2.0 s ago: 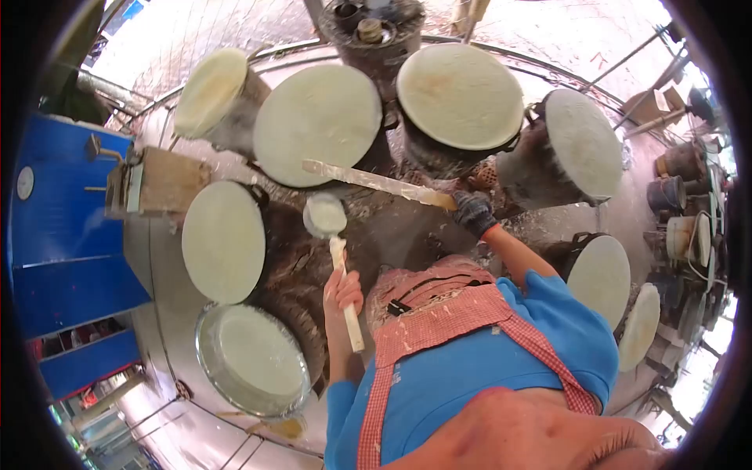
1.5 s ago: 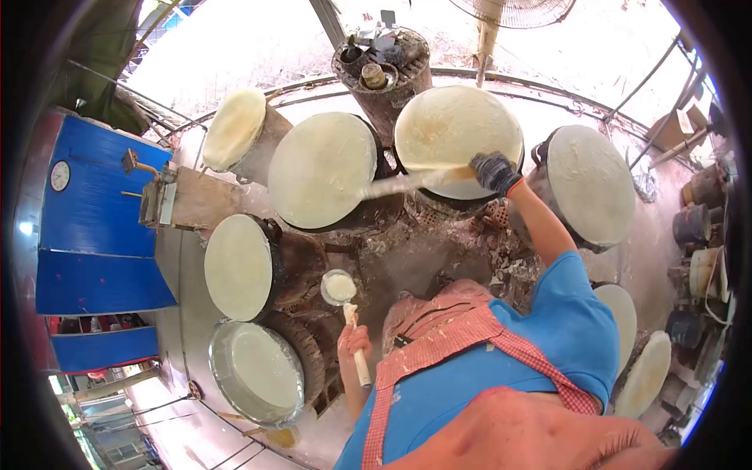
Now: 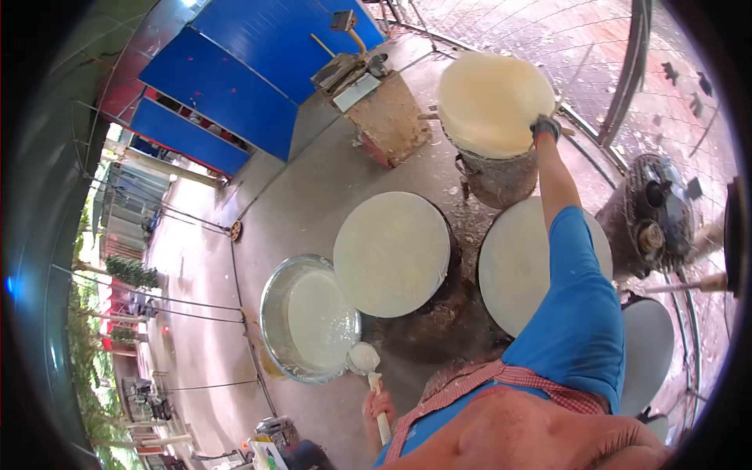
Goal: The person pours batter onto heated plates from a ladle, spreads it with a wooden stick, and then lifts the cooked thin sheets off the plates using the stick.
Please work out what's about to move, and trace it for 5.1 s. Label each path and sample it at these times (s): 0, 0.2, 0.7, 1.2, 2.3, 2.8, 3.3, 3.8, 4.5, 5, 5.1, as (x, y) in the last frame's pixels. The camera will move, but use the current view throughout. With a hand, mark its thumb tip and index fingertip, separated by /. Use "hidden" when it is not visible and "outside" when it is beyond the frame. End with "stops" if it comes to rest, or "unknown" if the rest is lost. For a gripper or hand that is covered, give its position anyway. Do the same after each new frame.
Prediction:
metal ladle with pale handle: (374, 383) (377, 375) (340, 369) (318, 362) (240, 378) (416, 419) (629, 412) (661, 370) (562, 370) (564, 379) (563, 391)
long flat wooden spreading stick: hidden hidden (424, 180) (310, 346) (306, 353) (452, 429) (610, 461) (634, 408) (635, 404) (637, 388) (626, 391)
left hand: (372, 390)/(378, 383) (373, 387)/(382, 377) (344, 383)/(346, 369) (321, 357)/(322, 355) (240, 378)/(236, 385) (414, 414)/(418, 423) (623, 419)/(621, 416) (642, 381)/(663, 366) (537, 381)/(559, 364) (540, 391)/(564, 377) (540, 407)/(563, 387)
right hand: (537, 110)/(536, 118) (528, 135)/(528, 143) (466, 197)/(471, 192) (322, 332)/(325, 324) (348, 379)/(351, 372) outside/(466, 465) outside (602, 438)/(607, 434) (610, 436)/(611, 428) (615, 422)/(618, 417) (608, 432)/(610, 424)

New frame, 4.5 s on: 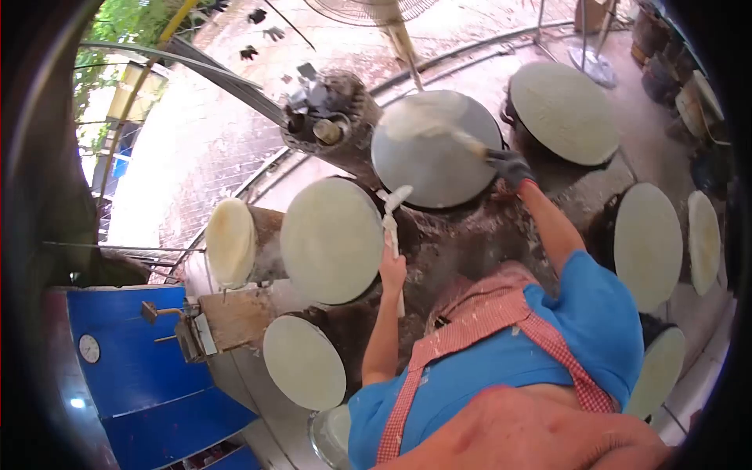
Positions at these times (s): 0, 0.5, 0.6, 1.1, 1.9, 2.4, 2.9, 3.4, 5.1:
metal ladle with pale handle: (391, 235) (398, 233) (402, 237) (417, 280) (423, 314) (430, 327) (412, 338) (398, 378) (422, 330)
long flat wooden spreading stick: (452, 133) (444, 132) (440, 149) (451, 121) (442, 151) (436, 141) (526, 163) (486, 189) (476, 155)
left hand: (398, 261)/(385, 238) (408, 258)/(392, 235) (416, 261)/(394, 237) (441, 296)/(417, 285) (447, 321)/(428, 317) (453, 331)/(433, 328) (429, 349)/(415, 340) (408, 401)/(414, 406) (427, 343)/(426, 354)
right hand: (490, 156)/(485, 155) (483, 151)/(480, 147) (490, 159)/(485, 157) (486, 122)/(488, 130) (490, 127)/(488, 128) (482, 116)/(483, 116) (574, 194)/(567, 189) (517, 239)/(513, 228) (499, 193)/(502, 191)

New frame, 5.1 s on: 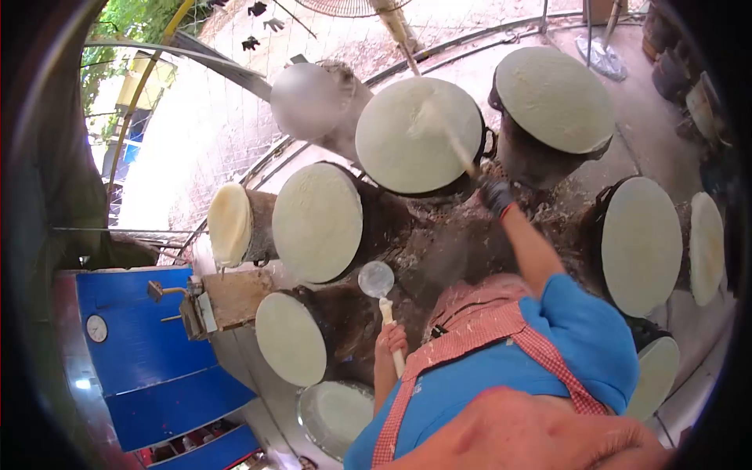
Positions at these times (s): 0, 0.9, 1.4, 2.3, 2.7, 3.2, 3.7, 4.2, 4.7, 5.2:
metal ladle with pale handle: (387, 310) (380, 197) (418, 238) (547, 342) (543, 312) (558, 292) (584, 305) (518, 330) (412, 449) (385, 428)
long flat wooden spreading stick: (456, 142) (494, 146) (449, 193) (654, 328) (695, 360) (708, 324) (715, 301) (697, 232) (380, 360) (363, 427)
thin round cooked sheet: (653, 376) (653, 376) (653, 376) (653, 376) (659, 402) (720, 319) (705, 245) stops
left hand: (391, 323)/(389, 334) (392, 199)/(388, 204) (417, 245)/(415, 254) (536, 344)/(548, 350) (532, 311)/(537, 322) (546, 298)/(559, 299) (574, 313)/(588, 311) (514, 337)/(525, 330) (426, 455)/(422, 450) (388, 424)/(388, 426)
right hand: (478, 181)/(483, 179) (506, 170)/(504, 161) (506, 245)/(508, 231) (622, 375)/(628, 377) (666, 412)/(668, 411) unknown

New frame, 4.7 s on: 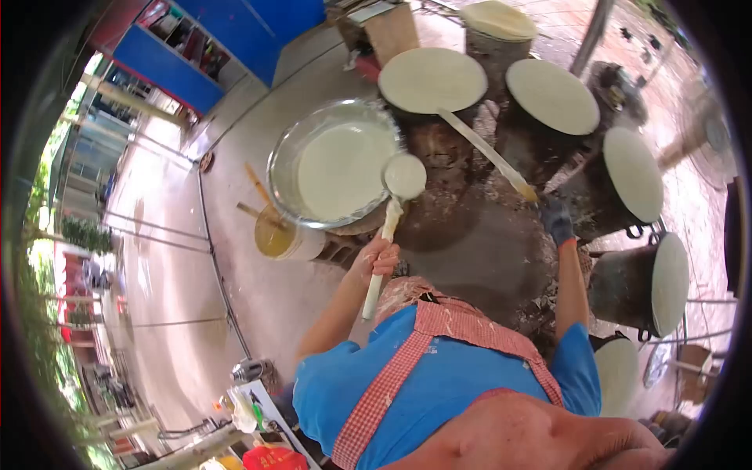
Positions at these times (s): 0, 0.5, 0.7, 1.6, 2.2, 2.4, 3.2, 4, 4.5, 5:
metal ladle with pale handle: (394, 216) (329, 205) (317, 185) (307, 94) (501, 440) outside (527, 454) (525, 423) (524, 411) (512, 371)
long flat wooden spreading stick: (489, 153) (353, 169) (359, 190) (392, 140) outside outside outside outside outside (480, 467)
left hand: (387, 238)/(394, 230) (337, 207)/(334, 208) (322, 182)/(317, 186) (299, 113)/(288, 122) (492, 433)/(491, 430) outside (517, 445)/(531, 458) (514, 410)/(530, 426) (508, 400)/(528, 410) (488, 370)/(514, 366)
right hand: (535, 205)/(539, 198) (377, 172)/(386, 170) (384, 209)/(397, 204) (405, 221)/(411, 214) (364, 454)/(365, 460) outside outside (429, 469)/outside outside outside

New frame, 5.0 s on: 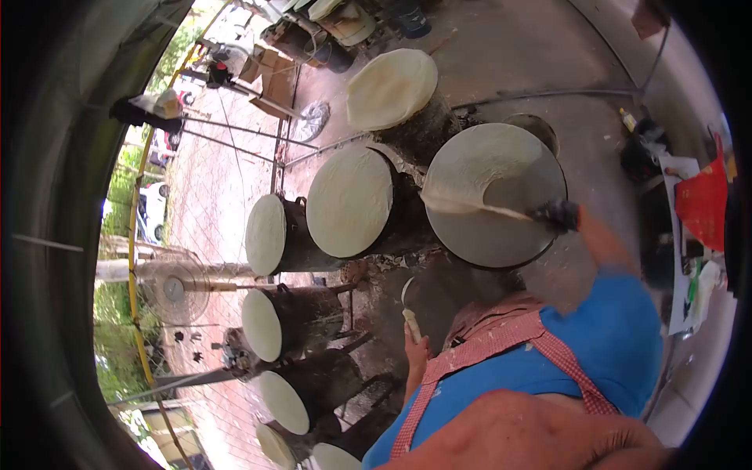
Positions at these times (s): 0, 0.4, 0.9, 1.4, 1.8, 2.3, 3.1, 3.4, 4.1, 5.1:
metal ladle with pale handle: (410, 321) (412, 334) (414, 348) (404, 358) (389, 359) (383, 375) (434, 351) (424, 356) (402, 350) (433, 318)
long flat wooden spreading stick: (484, 208) (485, 213) (507, 228) (562, 252) (458, 271) (511, 269) (559, 206) (531, 208) (559, 177) (491, 272)
left hand: (427, 338)/(407, 322) (428, 350)/(407, 336) (431, 361)/(410, 350) (416, 372)/(400, 358) (399, 372)/(391, 355) (384, 388)/(386, 394) (433, 362)/(428, 371) (427, 367)/(424, 376) (399, 359)/(397, 367) (441, 327)/(438, 331)
right hand: (538, 215)/(530, 209) (546, 209)/(540, 207) (559, 205)/(563, 209) (606, 259)/(603, 256) (498, 324)/(499, 309) (524, 303)/(527, 296) (572, 254)/(575, 246) (539, 228)/(544, 218) (567, 231)/(569, 221) (531, 329)/(537, 315)

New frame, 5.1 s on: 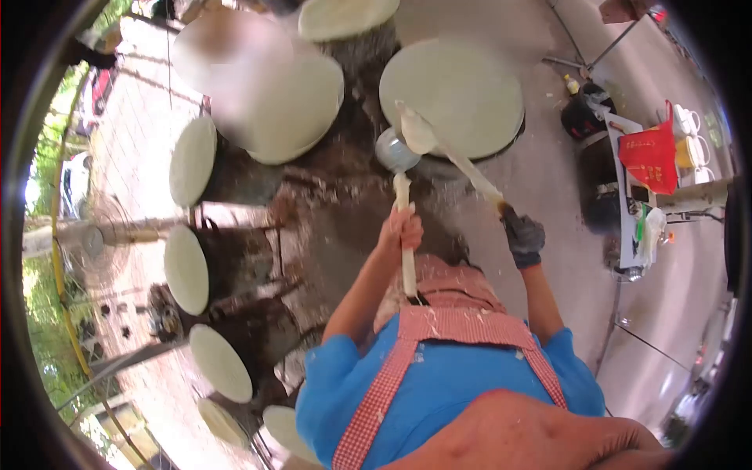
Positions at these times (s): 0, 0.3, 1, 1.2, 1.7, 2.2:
metal ladle with pale handle: (402, 196) (374, 215) (293, 310) (277, 327) (333, 381) (404, 421)
long flat wooden spreading stick: (456, 159) (421, 172) (292, 189) (248, 240) (262, 345) (315, 407)
left hand: (412, 207)/(409, 213) (375, 218)/(374, 229) (294, 308)/(296, 306) (281, 326)/(283, 327) (336, 378)/(342, 379) (407, 419)/(413, 417)
right hand: (504, 221)/(510, 202) (479, 218)/(482, 200) (341, 201)/(343, 202) (291, 237)/(293, 235) (264, 306)/(263, 303) (301, 377)/(295, 375)

